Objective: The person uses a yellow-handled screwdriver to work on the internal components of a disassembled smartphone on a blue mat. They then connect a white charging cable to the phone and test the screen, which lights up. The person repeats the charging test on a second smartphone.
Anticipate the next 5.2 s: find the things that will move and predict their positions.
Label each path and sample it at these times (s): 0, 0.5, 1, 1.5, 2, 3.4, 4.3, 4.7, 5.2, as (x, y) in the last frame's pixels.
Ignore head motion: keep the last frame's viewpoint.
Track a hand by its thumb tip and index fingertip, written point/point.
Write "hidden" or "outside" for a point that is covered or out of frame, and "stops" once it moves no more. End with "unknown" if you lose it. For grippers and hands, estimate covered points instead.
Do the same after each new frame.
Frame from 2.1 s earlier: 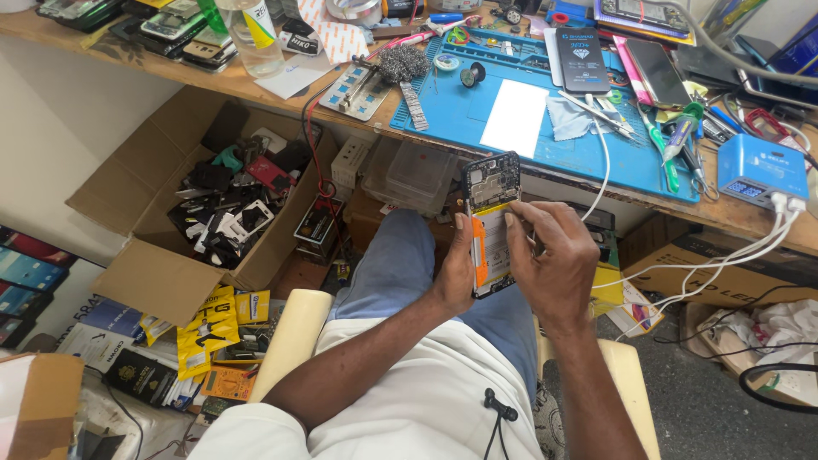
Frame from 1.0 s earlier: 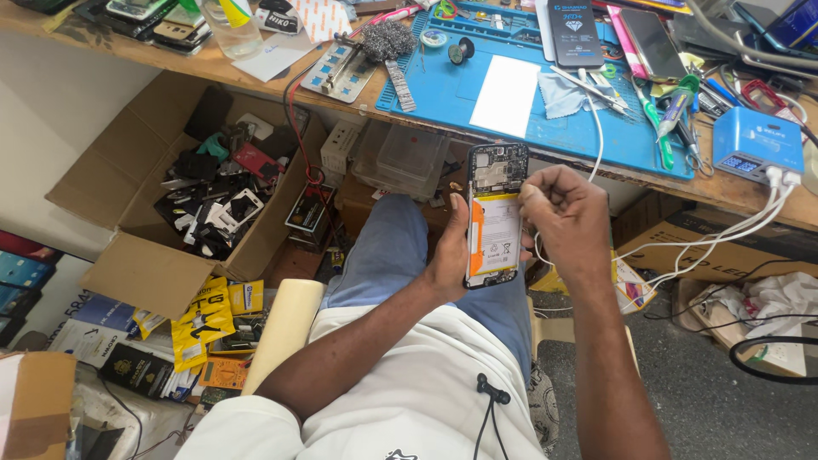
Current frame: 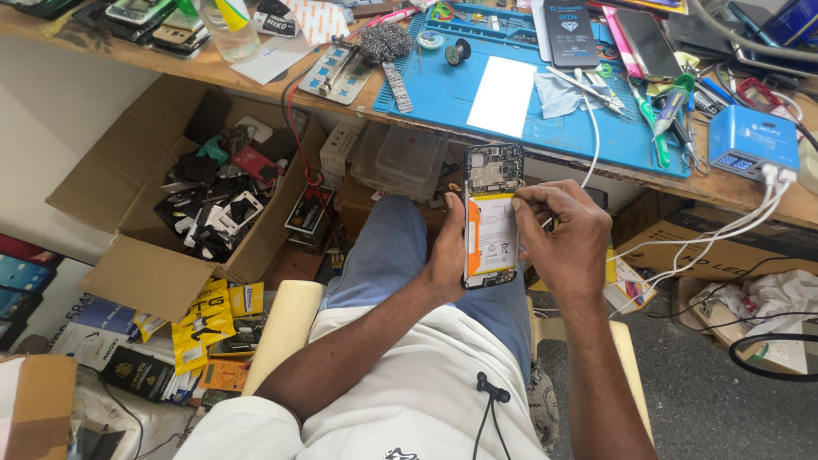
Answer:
black smartphone with exposed battery: (492, 215) (484, 210) (486, 211) (490, 211) (496, 219) (499, 222) (433, 176) (401, 176) (464, 211)
left hand: (445, 196)/(511, 200) (431, 178)/(509, 175) (432, 183)/(504, 179) (444, 191)/(508, 195) (457, 201)/(514, 207) (469, 202)/(520, 212) (385, 168)/(451, 153) (384, 167)/(432, 165) (409, 183)/(504, 183)
right hand: (521, 204)/(520, 191) (509, 228)/(488, 213) (529, 235)/(514, 194) (512, 208)/(522, 183) (513, 186)/(523, 185) (517, 191)/(525, 189) (611, 210)/(599, 184) (639, 325)/(629, 311) (589, 306)/(597, 292)

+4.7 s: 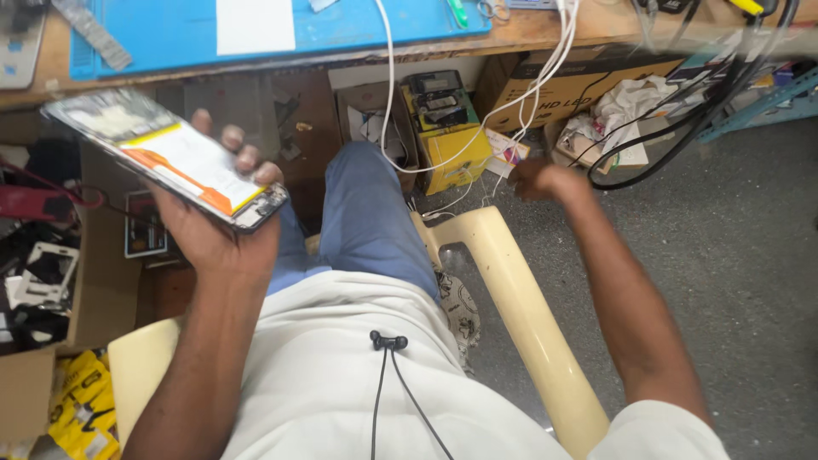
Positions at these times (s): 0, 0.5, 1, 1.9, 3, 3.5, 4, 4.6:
black smartphone with exposed battery: (169, 158) (266, 171) (278, 172) (280, 178) (214, 181) (249, 181) (462, 221) (310, 144)
white charging cable: hidden hidden hidden hidden (499, 189) (511, 211) (569, 125) (505, 223)
left hand: (136, 158)/(204, 126) (169, 169)/(298, 116) (190, 160)/(297, 112) (203, 180)/(292, 123) (145, 182)/(238, 132) (180, 170)/(284, 126) (417, 175)/(523, 211) (234, 115)/(347, 90)
right hand: (515, 193)/(504, 183) (470, 194)/(472, 177) (356, 237)/(345, 207) (359, 231)/(343, 216) (512, 149)/(508, 144) (488, 232)/(492, 233) (546, 142)/(533, 138) (634, 281)/(619, 274)

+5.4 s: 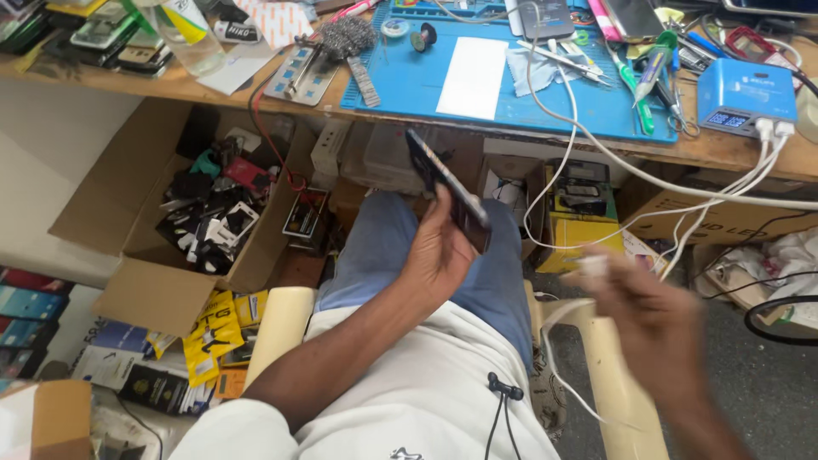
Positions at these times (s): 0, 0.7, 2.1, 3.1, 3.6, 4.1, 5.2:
black smartphone with exposed battery: (447, 187) (447, 188) (493, 192) (555, 271) (548, 271) (543, 298) (521, 191)
white charging cable: (552, 358) (605, 265) (523, 375) (702, 239) (699, 236) (703, 243) (542, 314)
left hand: (438, 187)/(457, 184) (443, 196)/(447, 182) (494, 210)/(494, 179) (538, 277)/(540, 259) (529, 294)/(530, 281) (528, 326)/(530, 312) (522, 179)/(526, 163)
right hand: (598, 283)/(594, 248) (498, 249)/(502, 224) (509, 248)/(511, 224) (592, 230)/(603, 232) (590, 227)/(596, 232) (572, 242)/(596, 223) (513, 248)/(515, 233)

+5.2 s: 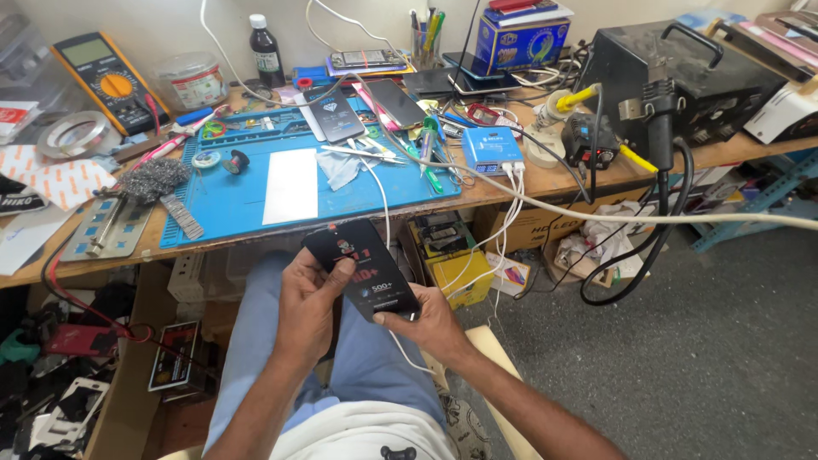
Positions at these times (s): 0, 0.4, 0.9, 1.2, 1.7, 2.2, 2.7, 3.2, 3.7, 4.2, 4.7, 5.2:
black smartphone with exposed battery: (362, 270) (367, 260) (385, 257) (389, 257) (385, 259) (389, 272) stops
white charging cable: (422, 369) (429, 386) (426, 388) (462, 399) (453, 413) (457, 417) (462, 420) stops
left hand: (352, 263)/(353, 247) (356, 245)/(357, 229) (373, 239)/(375, 228) (378, 238)/(382, 228) (376, 240)/(380, 228) (376, 254)/(381, 246) stops
right hand: (378, 319)/(376, 304) (377, 315)/(373, 303) (391, 308)/(393, 306) (395, 311)/(395, 304) (390, 312)/(394, 308) (396, 324)/(397, 320) stops

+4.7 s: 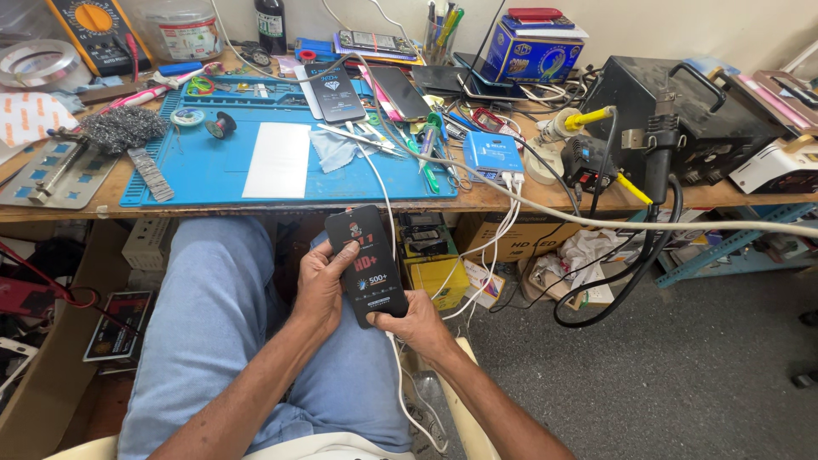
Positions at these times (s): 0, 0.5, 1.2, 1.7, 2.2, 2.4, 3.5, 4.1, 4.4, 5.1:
black smartphone with exposed battery: (367, 264) (366, 265) (371, 263) (368, 264) (369, 265) (368, 266) (368, 265) (373, 261) (361, 269) (291, 260)
white charging cable: (426, 431) (425, 431) (423, 429) (424, 433) (426, 435) (426, 435) (427, 434) (426, 432) (411, 400) (444, 304)
left hand: (356, 244)/(363, 240) (356, 244)/(363, 239) (361, 244)/(366, 234) (357, 244)/(364, 238) (358, 244)/(365, 240) (358, 244)/(365, 241) (357, 244)/(365, 240) (365, 261)/(367, 250) (359, 297)/(367, 284) (319, 297)/(313, 281)

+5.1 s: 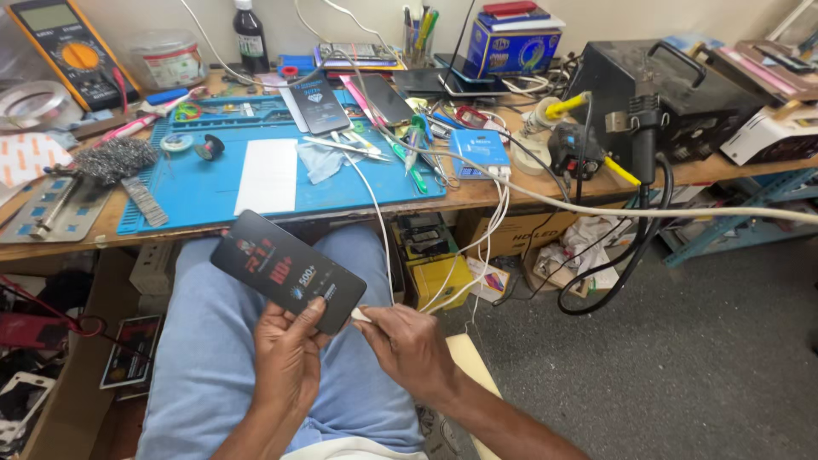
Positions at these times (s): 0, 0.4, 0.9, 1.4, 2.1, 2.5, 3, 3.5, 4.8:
black smartphone with exposed battery: (288, 272) (105, 257) (149, 258) (197, 242) (281, 280) (400, 256) (456, 136) (430, 95) (362, 21)
white charging cable: (441, 303) (465, 393) (422, 406) (600, 288) hidden hidden hidden hidden hidden
left hand: (317, 306)/(311, 291) (148, 272)/(125, 255) (189, 279)/(174, 259) (216, 283)/(220, 265) (268, 307)/(281, 294) (131, 254)/(139, 231) (196, 205)/(187, 182) (203, 212)/(193, 190) (97, 136)/(71, 96)
right hand: (360, 325)/(365, 310) (539, 261)/(541, 256) (490, 431)/(481, 345) (623, 331)/(641, 315) (303, 296)/(296, 286) (415, 268)/(407, 258) (469, 136)/(464, 145) (443, 96)/(439, 99) (388, 66)/(388, 36)

